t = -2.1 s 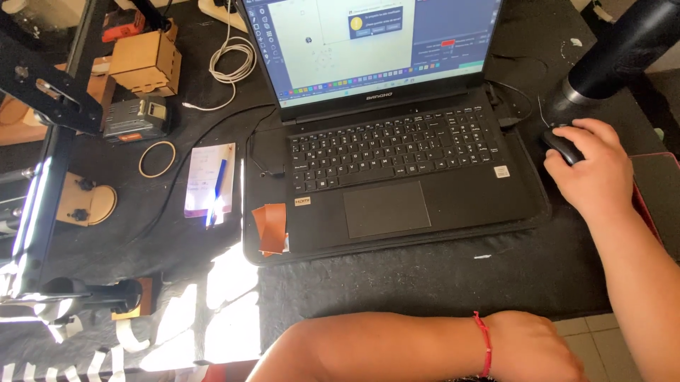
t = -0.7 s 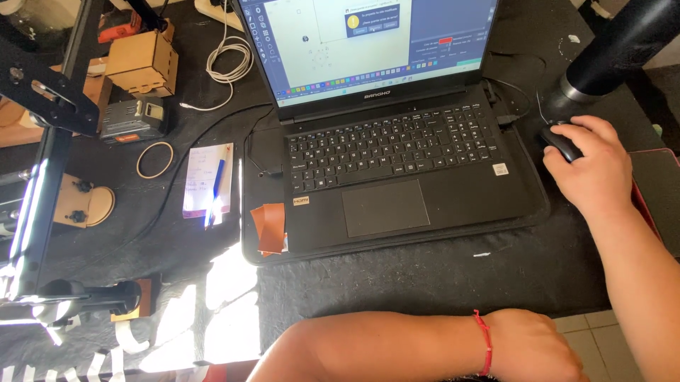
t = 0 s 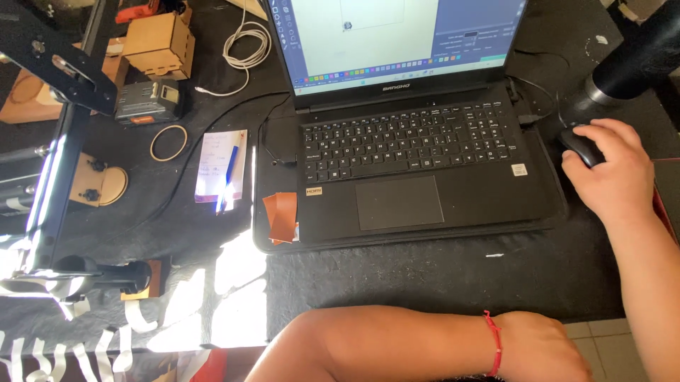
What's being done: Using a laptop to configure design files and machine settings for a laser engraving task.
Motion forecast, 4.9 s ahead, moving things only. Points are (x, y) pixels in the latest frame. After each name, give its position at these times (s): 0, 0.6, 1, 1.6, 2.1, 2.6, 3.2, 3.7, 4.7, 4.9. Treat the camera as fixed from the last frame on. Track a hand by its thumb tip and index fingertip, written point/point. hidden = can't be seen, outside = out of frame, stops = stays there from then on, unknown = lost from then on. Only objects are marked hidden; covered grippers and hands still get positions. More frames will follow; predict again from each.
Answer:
left hand: outside/(555, 380) (564, 381)/(559, 379) outside/(555, 379) (563, 371)/(544, 364) (559, 377)/(540, 367) outside/(551, 377) outside/(548, 376) outside/(557, 381) stops

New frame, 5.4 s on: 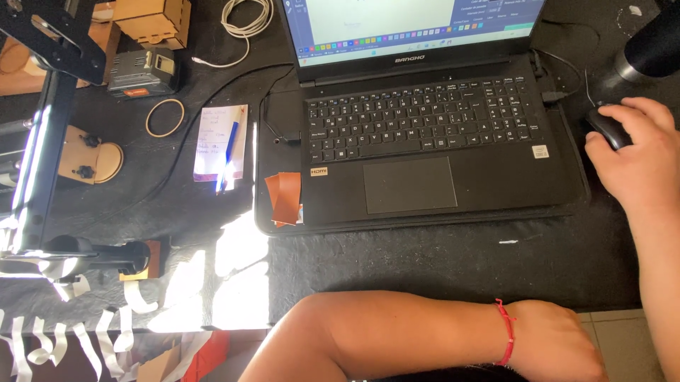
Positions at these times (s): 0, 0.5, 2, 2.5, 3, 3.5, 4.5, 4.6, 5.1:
left hand: (570, 371)/(574, 375) (569, 371)/(574, 377) (571, 370)/(566, 372) (575, 374)/(572, 375) (569, 369)/(562, 372) (566, 366)/(566, 375) outside (628, 363)/(609, 360) (386, 181)/(357, 138)

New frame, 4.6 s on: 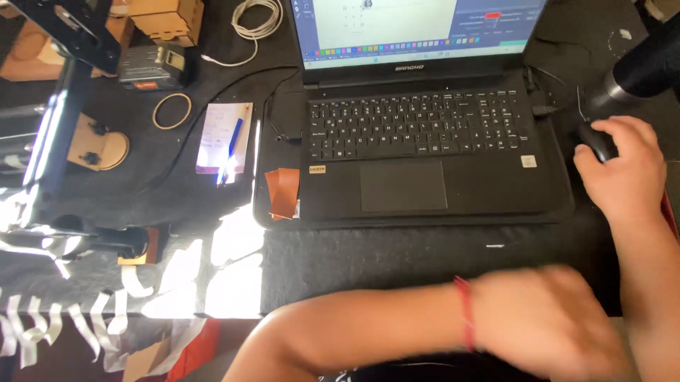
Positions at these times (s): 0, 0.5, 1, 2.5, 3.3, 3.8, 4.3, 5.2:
left hand: (600, 363)/(582, 360) (381, 182)/(355, 140) (413, 163)/(377, 128) (415, 248)/(406, 249) (413, 248)/(405, 250) stops

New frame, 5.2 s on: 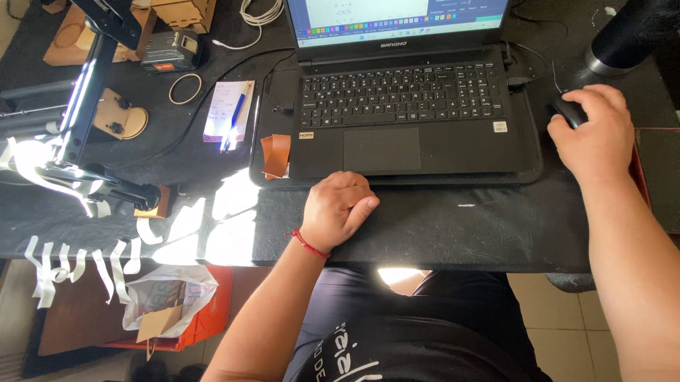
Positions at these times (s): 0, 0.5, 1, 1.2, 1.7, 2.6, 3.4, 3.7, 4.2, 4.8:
left hand: (372, 197)/(370, 205) (372, 198)/(370, 206) (372, 198)/(370, 206) (372, 198)/(370, 205) (371, 199)/(369, 204) (371, 199)/(369, 205) (371, 196)/(369, 203) (355, 156)/(330, 118) (362, 136)/(330, 91) (381, 136)/(358, 93)

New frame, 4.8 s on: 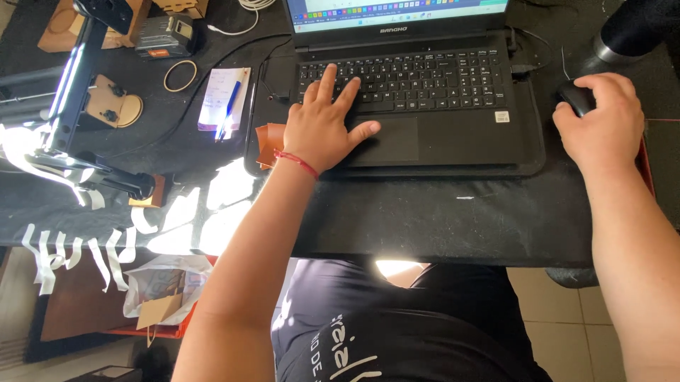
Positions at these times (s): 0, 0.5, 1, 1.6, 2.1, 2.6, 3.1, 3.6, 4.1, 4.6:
left hand: (377, 125)/(355, 81) (386, 121)/(359, 84) (389, 193)/(377, 138) (380, 229)/(379, 214) stops

